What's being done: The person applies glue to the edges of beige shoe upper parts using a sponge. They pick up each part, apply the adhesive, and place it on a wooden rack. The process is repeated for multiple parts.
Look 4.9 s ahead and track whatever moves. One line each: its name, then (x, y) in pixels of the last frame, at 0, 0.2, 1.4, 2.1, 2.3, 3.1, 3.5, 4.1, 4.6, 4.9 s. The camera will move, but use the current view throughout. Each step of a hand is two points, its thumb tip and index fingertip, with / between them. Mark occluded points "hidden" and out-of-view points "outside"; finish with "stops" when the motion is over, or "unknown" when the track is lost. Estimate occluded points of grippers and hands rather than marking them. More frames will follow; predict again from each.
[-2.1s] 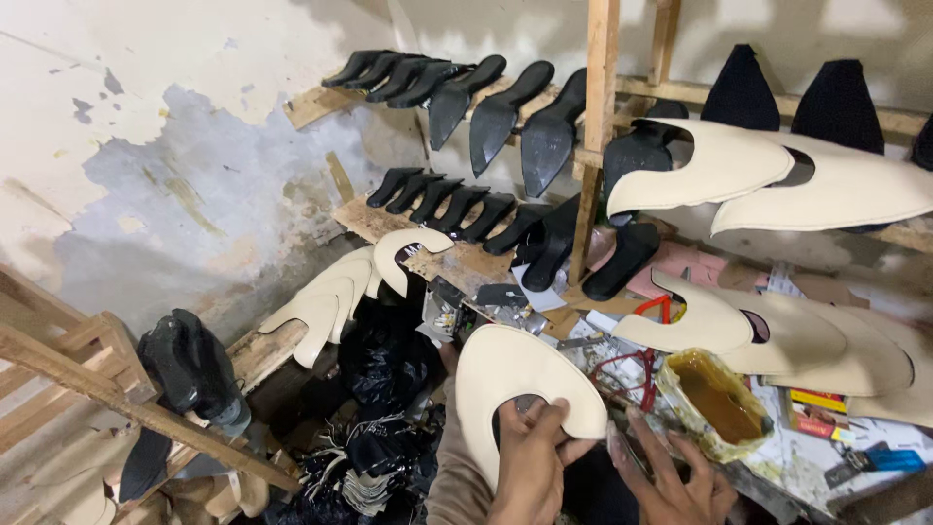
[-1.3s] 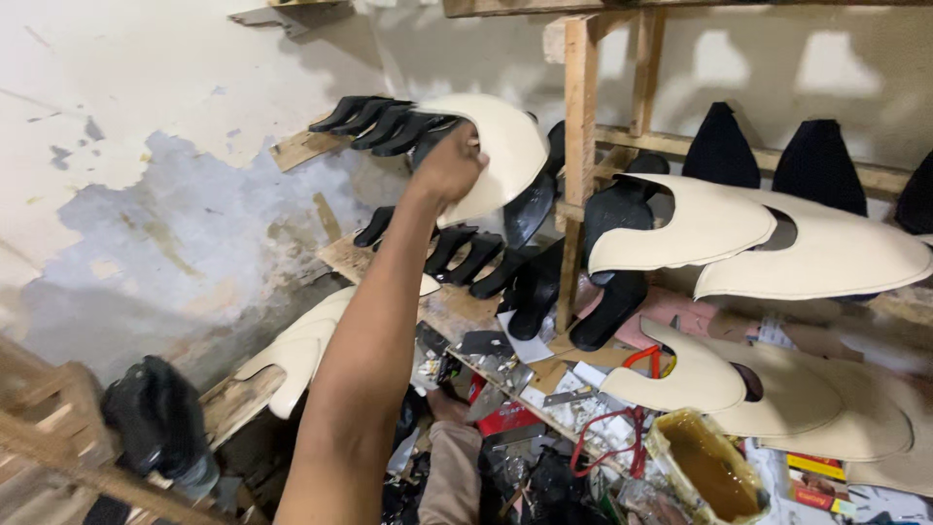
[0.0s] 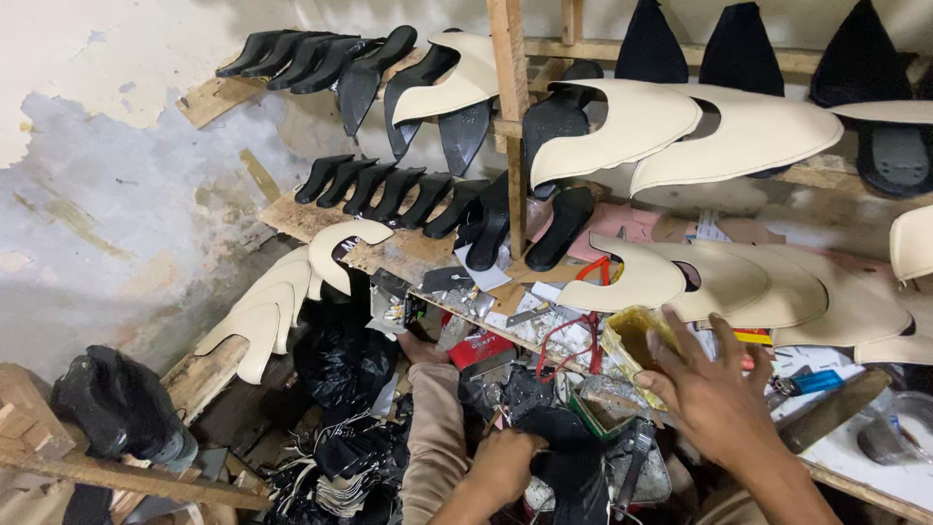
beige shoe upper: hidden (526, 430) (600, 442) (591, 413) (585, 423) (582, 428) (578, 421) (572, 401) (578, 419) (557, 387)
left hand: (523, 462)/(546, 444) (515, 449)/(528, 422) (593, 388)/(596, 344) (579, 388)/(580, 361) (565, 384)/(568, 367) (567, 376)/(576, 362) (555, 367)/(563, 353) (566, 389)/(564, 380) (571, 402)/(567, 391) (539, 369)/(541, 359)
right hand: (648, 378)/(657, 347) (667, 378)/(673, 355) (664, 407)/(620, 364) (624, 415)/(635, 353) (635, 388)/(645, 338) (669, 420)/(608, 377) (660, 424)/(614, 389) (650, 380)/(668, 360) (666, 416)/(607, 383) (656, 418)/(609, 385)

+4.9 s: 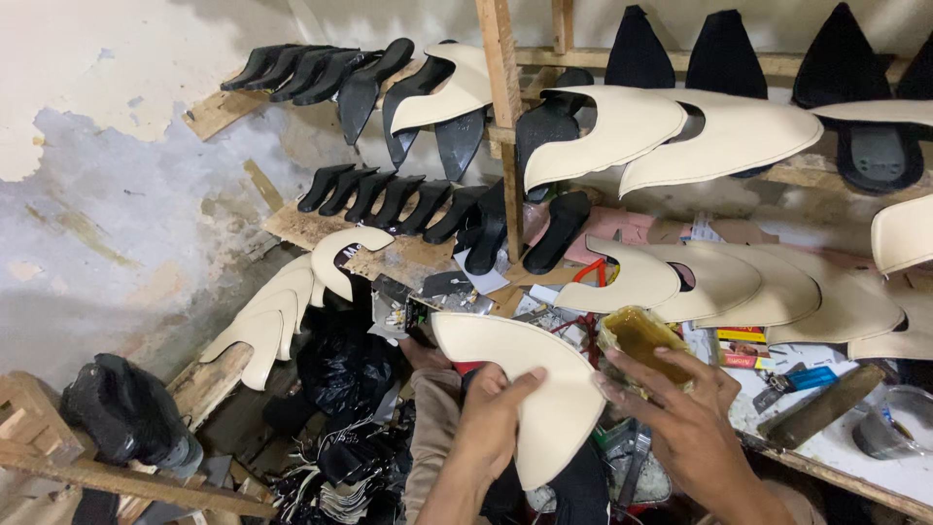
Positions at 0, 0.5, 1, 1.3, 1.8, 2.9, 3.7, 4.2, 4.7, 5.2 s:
beige shoe upper: (557, 386) (551, 369) (546, 367) (537, 360) (567, 375) (528, 343) (475, 335) (455, 326) (463, 226) (495, 220)
left hand: (538, 369)/(541, 360) (552, 379)/(559, 372) (535, 370)/(546, 363) (531, 367)/(540, 362) (571, 406)/(583, 401) (558, 376)/(563, 367) (525, 361)/(514, 342) (500, 348)/(485, 335) (449, 237)/(446, 222) (485, 213)/(480, 200)
right hand: (655, 415)/(607, 383) (641, 396)/(638, 364) (655, 412)/(614, 373) (634, 381)/(649, 355) (651, 404)/(613, 349) (631, 412)/(606, 365) (626, 429)/(585, 389) (601, 425)/(556, 392) (616, 416)/(611, 393) (632, 417)/(646, 385)

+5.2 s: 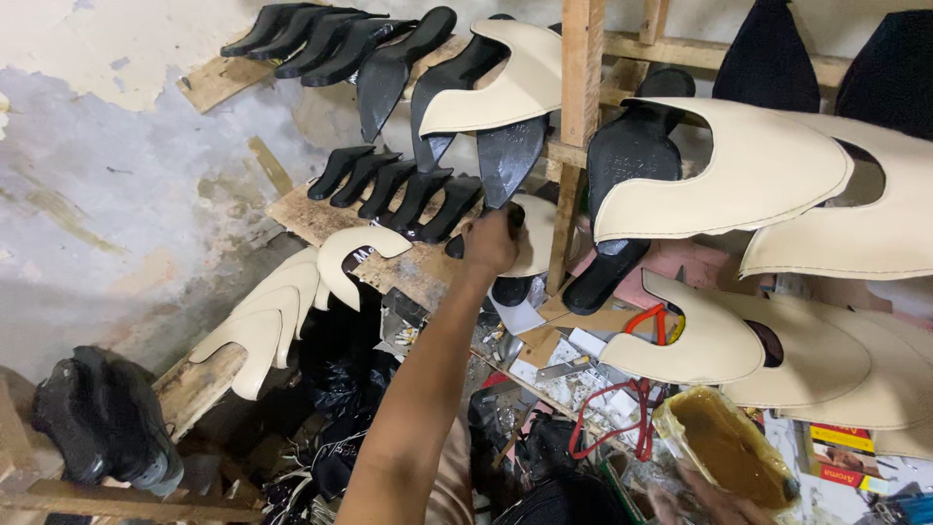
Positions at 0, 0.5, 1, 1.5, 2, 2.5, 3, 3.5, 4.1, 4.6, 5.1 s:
beige shoe upper: hidden hidden hidden outside outside outside outside (627, 506) outside (604, 502) outside
left hand: (522, 225)/(518, 208) outside/(562, 493) (526, 524)/(537, 503) (593, 492)/(598, 479) (652, 512)/(659, 466) (636, 507)/(645, 461) (607, 475)/(619, 433) (599, 461)/(602, 429) (604, 489)/(607, 460) (596, 489)/(601, 481) (625, 521)/(622, 504)
right hand: (671, 486)/(693, 451) (717, 500)/(734, 439) (718, 485)/(731, 439) (706, 477)/(721, 434) outside/(689, 467) outside/(680, 493) outside/(687, 508) outside/(704, 458) outside/(660, 487) (697, 478)/(719, 419) outside/(693, 490)

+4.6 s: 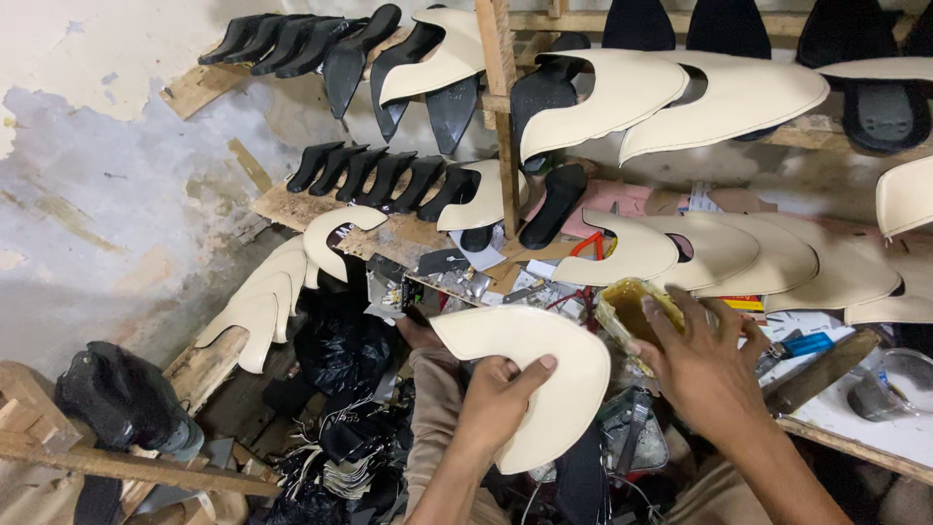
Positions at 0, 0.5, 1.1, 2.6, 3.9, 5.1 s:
beige shoe upper: (561, 376) (592, 401) (593, 414) (570, 366) (530, 322) (483, 310)
left hand: (553, 365)/(559, 364) (578, 385)/(578, 380) (581, 403)/(580, 402) (560, 386)/(568, 370) (547, 353)/(558, 342) (527, 332)/(525, 319)
right hand: (635, 352)/(646, 303) (647, 377)/(622, 345) (658, 396)/(609, 359) (665, 387)/(606, 337) (644, 397)/(595, 354) (627, 405)/(578, 359)

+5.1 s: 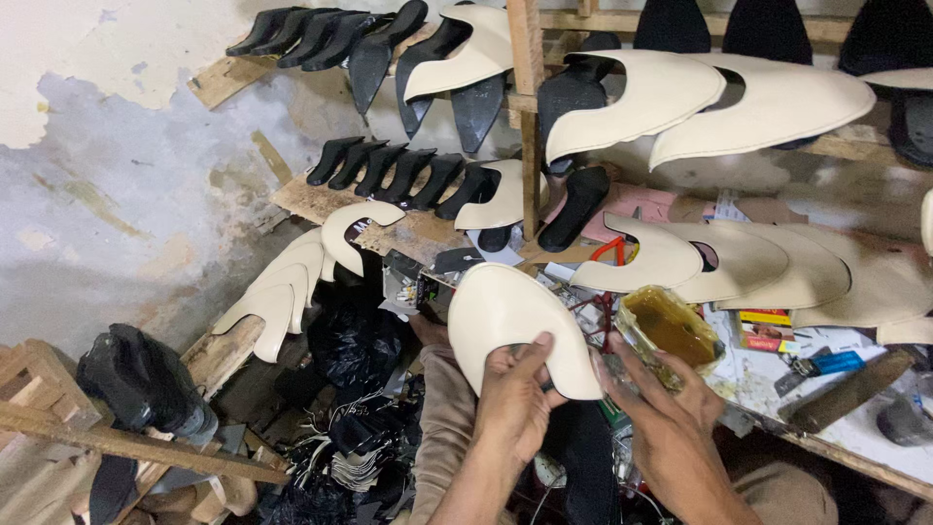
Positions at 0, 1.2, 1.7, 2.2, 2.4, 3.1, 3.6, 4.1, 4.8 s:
beige shoe upper: (504, 314) (475, 195) (474, 188) stops
beige shoe upper: hidden hidden hidden hidden hidden (531, 395) (619, 408) (588, 415) (612, 416)
left hand: (548, 337)/(545, 324) (459, 198)/(453, 197) (461, 197)/(461, 184) (529, 447)/(543, 413) (526, 447)/(540, 414) (509, 436)/(495, 380) (571, 390)/(586, 365) (580, 363)/(585, 350) (610, 358)/(613, 329)
right hand: (647, 417)/(599, 368) (668, 382)/(647, 344) (686, 397)/(684, 354) (654, 379)/(666, 337) (664, 360)/(678, 337) (662, 357)/(678, 343) (639, 393)/(660, 318) (670, 379)/(677, 357) (687, 395)/(642, 342)

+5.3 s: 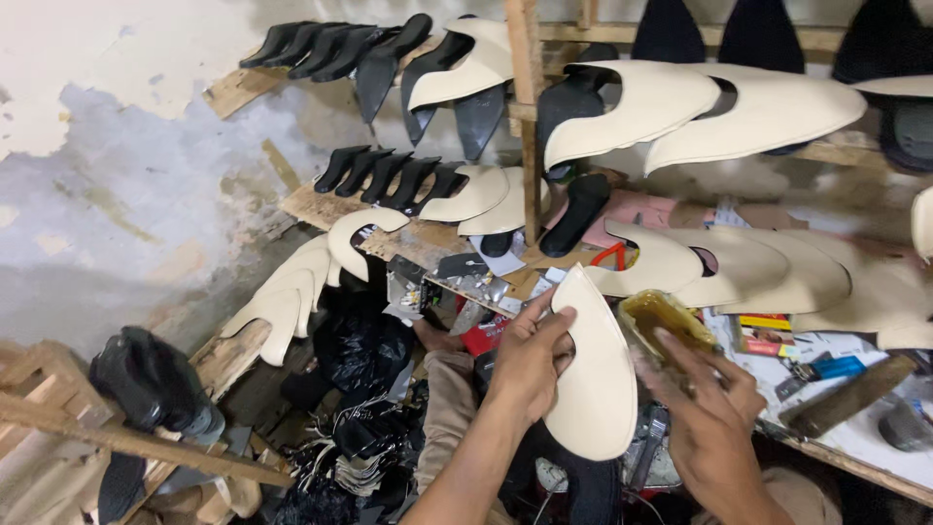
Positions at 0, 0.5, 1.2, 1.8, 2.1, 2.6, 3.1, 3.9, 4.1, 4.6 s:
beige shoe upper: (598, 372) (598, 377) (593, 387) (597, 367) (586, 367) (595, 373) (579, 352) (556, 332) (565, 336) (545, 321)
left hand: (573, 314)/(569, 288) (574, 349)/(579, 338) (584, 359)/(587, 342) (590, 366)/(586, 360) (586, 362)/(582, 356) (587, 369)/(588, 362) (572, 346)/(582, 339) (571, 356)/(579, 354) (589, 368)/(600, 362) (571, 343)/(577, 335)
right hand: (676, 400)/(638, 353) (677, 388)/(689, 356) (688, 410)/(635, 371) (648, 388)/(664, 326) (671, 368)/(684, 343) (687, 406)/(631, 356) (682, 406)/(638, 352) (666, 394)/(672, 356) (654, 383)/(661, 363) (668, 414)/(623, 371)

